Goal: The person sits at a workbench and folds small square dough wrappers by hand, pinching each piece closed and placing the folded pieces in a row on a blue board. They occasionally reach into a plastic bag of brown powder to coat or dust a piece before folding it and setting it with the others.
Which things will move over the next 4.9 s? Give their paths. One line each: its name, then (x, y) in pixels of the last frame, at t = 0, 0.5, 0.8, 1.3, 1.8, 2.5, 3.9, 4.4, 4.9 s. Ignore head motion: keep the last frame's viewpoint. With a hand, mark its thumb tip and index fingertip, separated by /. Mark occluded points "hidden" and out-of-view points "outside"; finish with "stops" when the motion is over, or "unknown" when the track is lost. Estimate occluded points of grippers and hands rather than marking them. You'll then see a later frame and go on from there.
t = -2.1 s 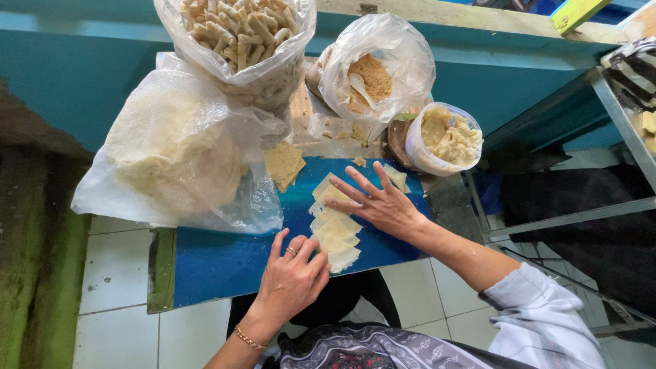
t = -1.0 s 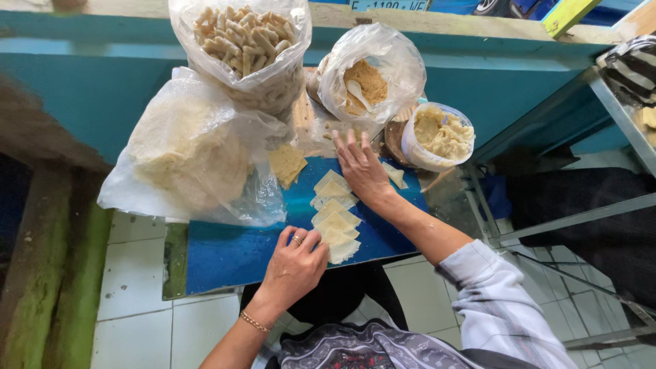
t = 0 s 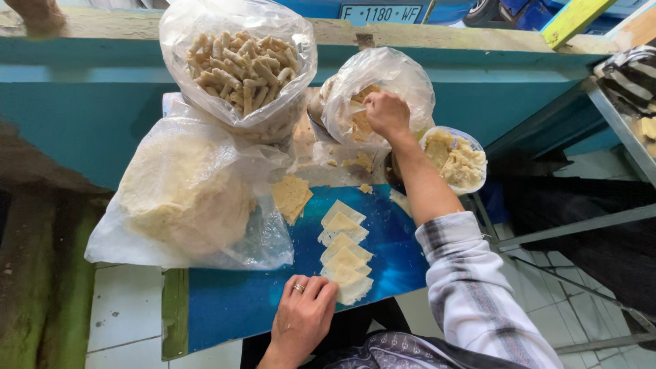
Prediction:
small white plastic spoon: (360, 105) (367, 102) (388, 131) (353, 275) (357, 275) (380, 123) stops
left hand: (331, 299)/(333, 290) (328, 294)/(329, 283) (328, 290)/(328, 283) (334, 293)/(341, 277) (343, 301)/(346, 284) (330, 296)/(322, 289) (339, 292)/(334, 288) (318, 285)/(323, 274) (330, 283)/(329, 271)
right hand: (369, 104)/(363, 106) (381, 100)/(380, 101) (403, 129)/(399, 129) (369, 265)/(366, 259) (378, 269)/(373, 262) (383, 159)/(387, 153) (345, 302)/(347, 285) (339, 303)/(343, 283) (345, 296)/(343, 282)

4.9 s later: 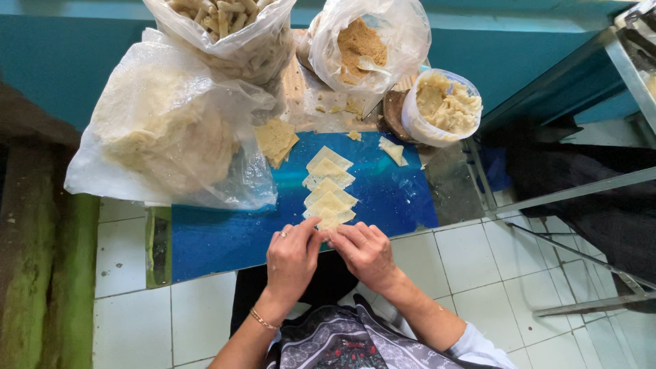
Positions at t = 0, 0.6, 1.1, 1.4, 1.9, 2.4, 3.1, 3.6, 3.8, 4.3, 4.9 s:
square dough wrapper: (326, 235) (357, 231) (385, 216) (383, 216) (384, 218) (386, 217) (386, 216) (384, 214) (385, 210) (366, 139) hidden
left hand: (318, 233)/(317, 221) (309, 229)/(308, 222) (376, 238)/(380, 228) (375, 230)/(374, 228) (372, 236)/(376, 230) (377, 220)/(372, 220) (375, 215)/(370, 217) (372, 218)/(373, 215) (373, 221)/(375, 217) (325, 224)/(324, 216) (331, 242)/(326, 229)
right hand: (333, 246)/(331, 232) (372, 247)/(364, 235) (388, 232)/(384, 225) (385, 229)/(383, 226) (383, 238)/(384, 229) (386, 227)/(389, 221) (389, 227)/(392, 221) (388, 224)/(389, 216) (393, 219)/(387, 208) (376, 149)/(374, 142) (368, 29)/(369, 27)

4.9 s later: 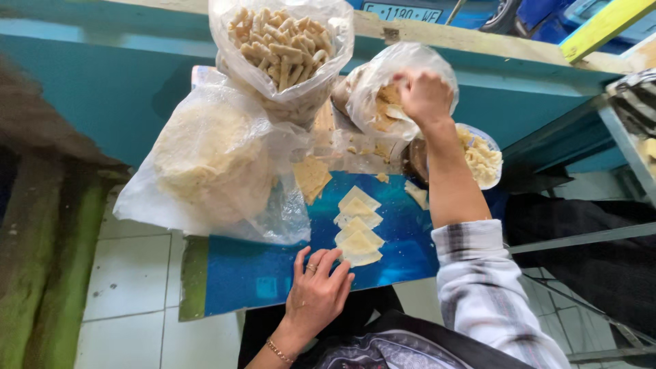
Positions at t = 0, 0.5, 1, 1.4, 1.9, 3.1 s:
small white plastic spoon: (398, 114) (403, 108) (408, 102) (378, 206) (362, 244) (401, 120)
left hand: (351, 277)/(347, 264) (345, 278)/(342, 266) (345, 277)/(344, 268) (332, 250)/(332, 239) (343, 262)/(351, 245) (335, 257)/(328, 256)
right hand: (394, 79)/(394, 78) (392, 103)/(391, 103) (423, 99)/(423, 102) (393, 204)/(391, 204) (375, 241)/(376, 236) (369, 256)/(378, 251)

